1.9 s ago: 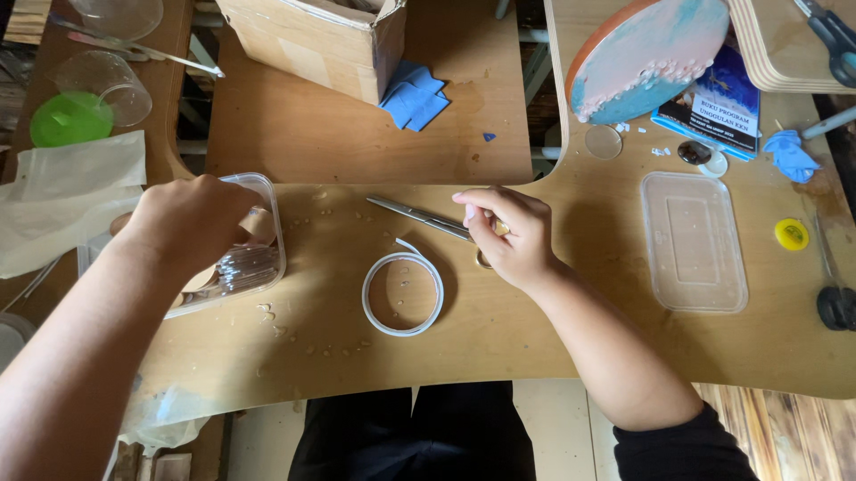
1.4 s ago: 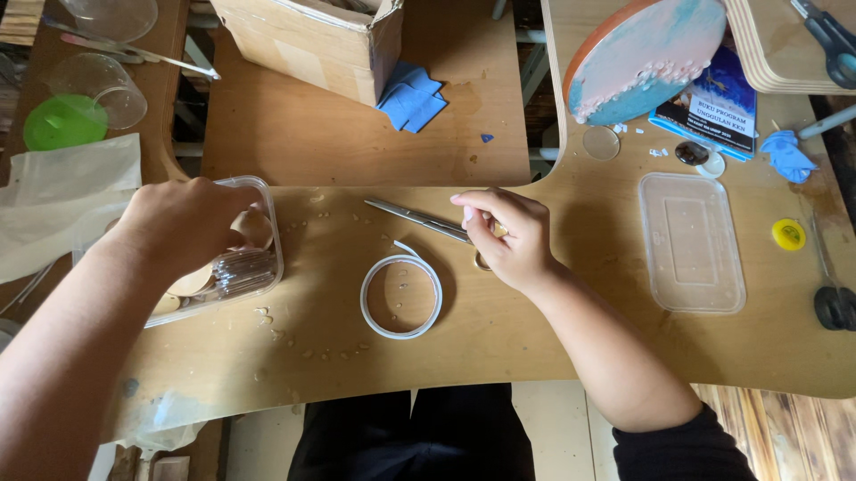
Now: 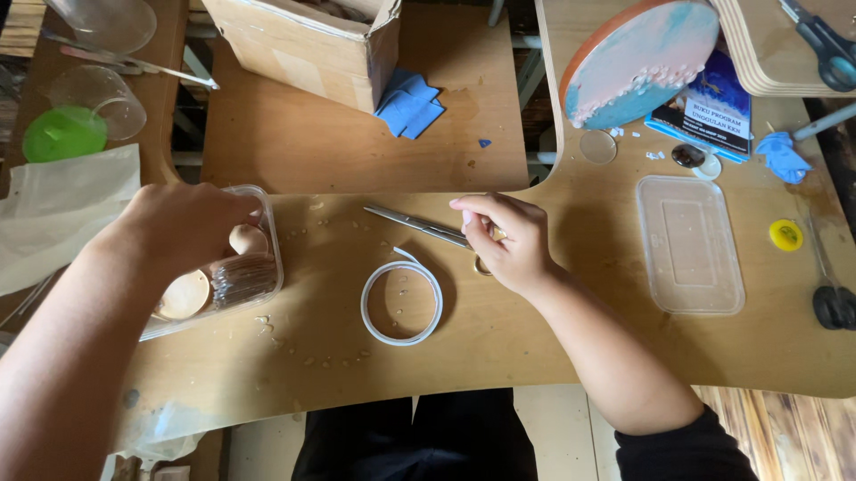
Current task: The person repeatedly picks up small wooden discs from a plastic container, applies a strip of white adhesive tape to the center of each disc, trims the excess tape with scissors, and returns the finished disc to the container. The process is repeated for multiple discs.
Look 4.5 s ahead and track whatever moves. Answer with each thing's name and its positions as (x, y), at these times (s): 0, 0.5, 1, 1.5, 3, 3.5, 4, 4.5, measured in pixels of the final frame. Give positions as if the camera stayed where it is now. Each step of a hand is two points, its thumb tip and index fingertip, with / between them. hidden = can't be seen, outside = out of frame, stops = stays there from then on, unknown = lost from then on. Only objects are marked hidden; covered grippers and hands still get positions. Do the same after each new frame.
round wooden disc: hidden hidden hidden hidden (404, 237) (422, 259) (409, 266) (225, 238)
left hand: (219, 246)/(245, 228) (232, 254)/(228, 234) (261, 241)/(209, 227) (242, 224)/(199, 216) (384, 238)/(382, 221) (411, 272)/(407, 258) (395, 267)/(398, 261) (206, 245)/(202, 237)
right hand: (469, 211)/(457, 210) (468, 211)/(456, 209) (468, 212)/(456, 211) (467, 211)/(455, 209) (439, 253)/(421, 245) (435, 245)/(435, 255) (427, 269)/(426, 268) (430, 258)/(425, 259)

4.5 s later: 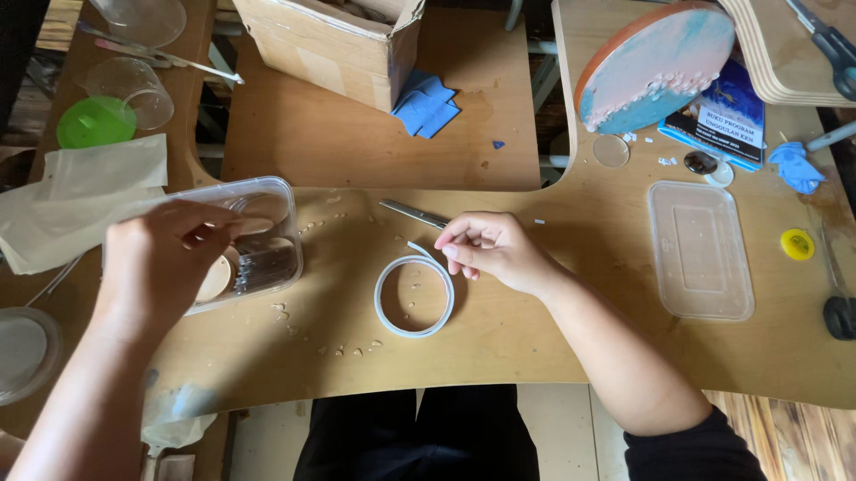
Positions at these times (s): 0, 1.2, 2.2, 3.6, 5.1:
round wooden disc: (249, 224) (262, 208) stops
round wooden disc: hidden hidden (432, 235) (446, 234) (449, 250)
left hand: (231, 230)/(228, 222) (247, 209)/(247, 199) (417, 241)/(410, 232) (425, 235)/(431, 219) (443, 262)/(466, 236)
right hand: (446, 250)/(441, 252) (445, 251)/(438, 252) (458, 237)/(449, 218) (463, 238)/(443, 222) (455, 226)/(463, 227)

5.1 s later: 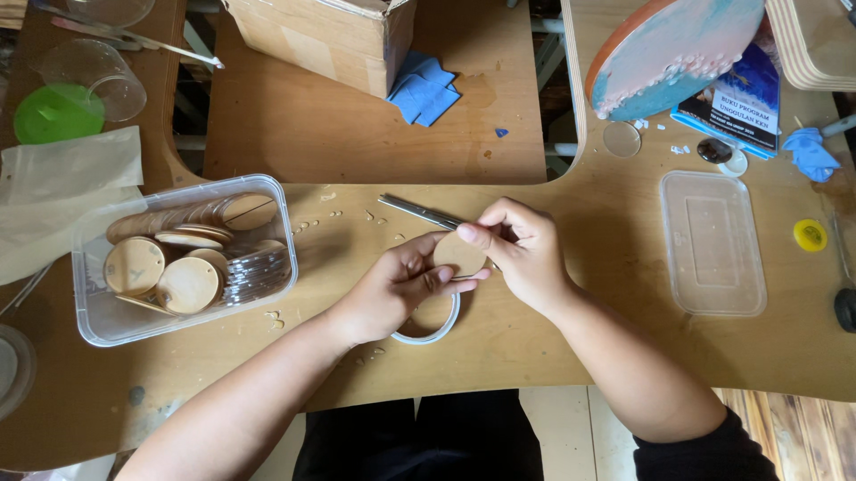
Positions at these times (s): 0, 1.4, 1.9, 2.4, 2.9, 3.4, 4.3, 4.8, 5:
white adhesive tape roll: (420, 303) (420, 303) (420, 303) (420, 303) (420, 303) (442, 287) (474, 274) (476, 282) (478, 280)
round wooden disc: (459, 254) (459, 249) (454, 257) (441, 240) (402, 208) (370, 192) (417, 221) (421, 225) (424, 227)
left hand: (454, 268)/(477, 238) (440, 244)/(471, 237) (462, 267)/(477, 248) (432, 227)/(461, 224) (379, 198)/(415, 191) (348, 192)/(375, 172) (404, 222)/(422, 192) (412, 226)/(429, 197) (413, 228)/(431, 202)
right hand: (465, 227)/(473, 228) (442, 263)/(451, 223) (458, 227)/(455, 226) (462, 232)/(451, 219) (445, 269)/(451, 255) (454, 262)/(455, 247) (476, 235)/(469, 223) (473, 238)/(466, 227) (474, 239)/(469, 231)

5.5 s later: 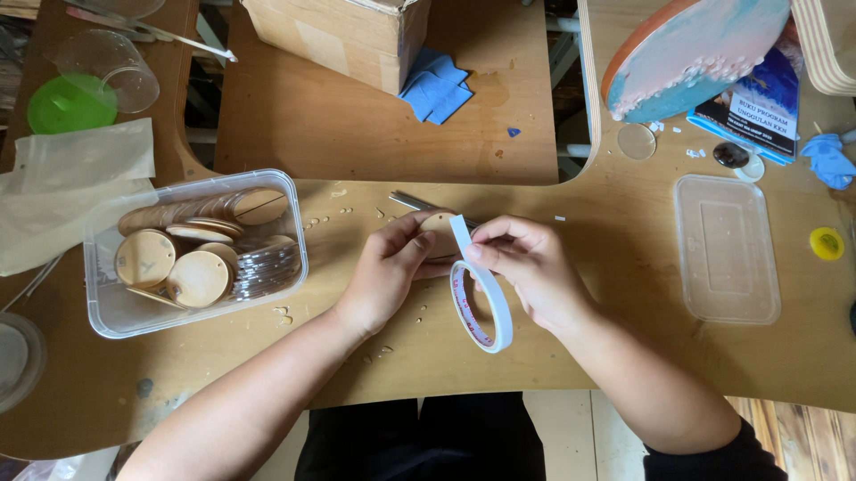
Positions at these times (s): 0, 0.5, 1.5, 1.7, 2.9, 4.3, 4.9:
white adhesive tape roll: (480, 306) (472, 316) (471, 318) (471, 318) (469, 321) (466, 324) (462, 326)
left hand: (435, 234)/(456, 211) (442, 235)/(460, 211) (454, 231)/(468, 218) (455, 233)/(470, 221) (458, 236)/(471, 223) (453, 234)/(466, 226) (451, 232)/(460, 232)
right hand: (472, 250)/(471, 243) (464, 255)/(464, 251) (462, 258)/(462, 254) (461, 257)/(462, 255) (461, 258)/(460, 256) (459, 261)/(459, 258) (448, 272)/(450, 261)

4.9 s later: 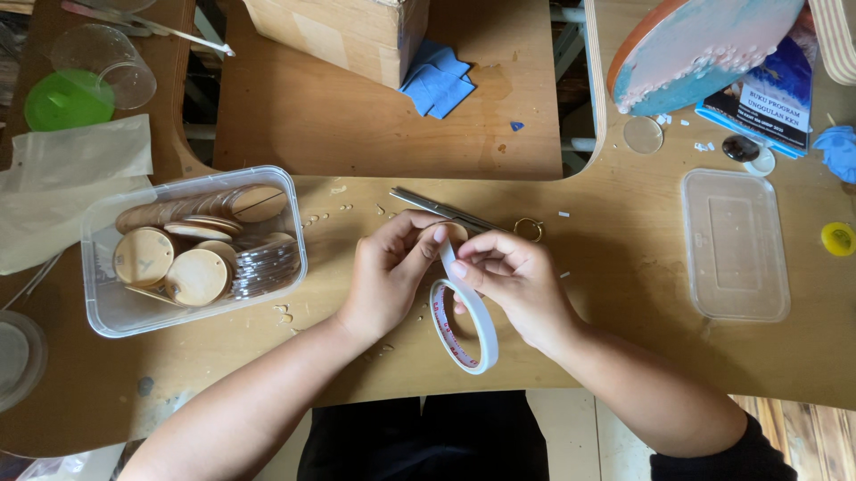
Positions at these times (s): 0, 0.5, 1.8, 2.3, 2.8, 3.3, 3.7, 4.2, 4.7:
white adhesive tape roll: (463, 325) (419, 317) (456, 346) stops
round wooden disc: (444, 240) (432, 228) (429, 227) (428, 232) (426, 237) stops
left hand: (451, 230)/(461, 229) (433, 214)/(443, 212) (435, 215)/(452, 202) (437, 216)/(454, 207) (440, 224)/(457, 210) (441, 236)/(458, 214) (447, 241)/(464, 211) (448, 251)/(465, 211) (454, 245)/(468, 208)
right hand: (449, 270)/(450, 259) (447, 277)/(438, 267) (441, 323)/(440, 311) (442, 329)/(439, 316) (441, 332)/(440, 317) (441, 331)/(442, 316) (442, 328)/(443, 315) (440, 324)/(440, 315) (442, 318)/(445, 313)

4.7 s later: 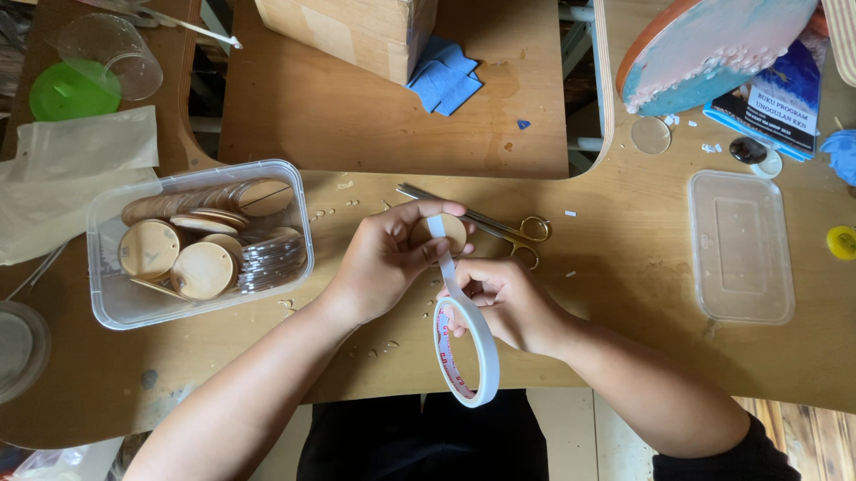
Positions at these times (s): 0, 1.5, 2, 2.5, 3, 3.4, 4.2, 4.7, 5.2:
white adhesive tape roll: (465, 349) (452, 345) (456, 344) (458, 342) (459, 339) (461, 338) (460, 333) (474, 333) (469, 329)
round wooden disc: (440, 237) (454, 235) (450, 236) (449, 233) (451, 232) (452, 231) (454, 223) (462, 225) (465, 229)
left hand: (462, 243)/(477, 206) (466, 235)/(462, 212) (460, 224)/(461, 209) (455, 223)/(459, 205) (461, 236)/(460, 202) (461, 240)/(461, 201) (440, 218)/(464, 205) (449, 263)/(476, 228) (469, 259)/(486, 239)
right hand: (448, 316)/(451, 311) (448, 310)/(453, 307) (447, 308)/(454, 307) (449, 303)/(458, 304) (451, 301)/(456, 302) (454, 297)/(461, 300) (456, 299)/(461, 296) (460, 299)/(464, 293) (464, 292)/(468, 288)

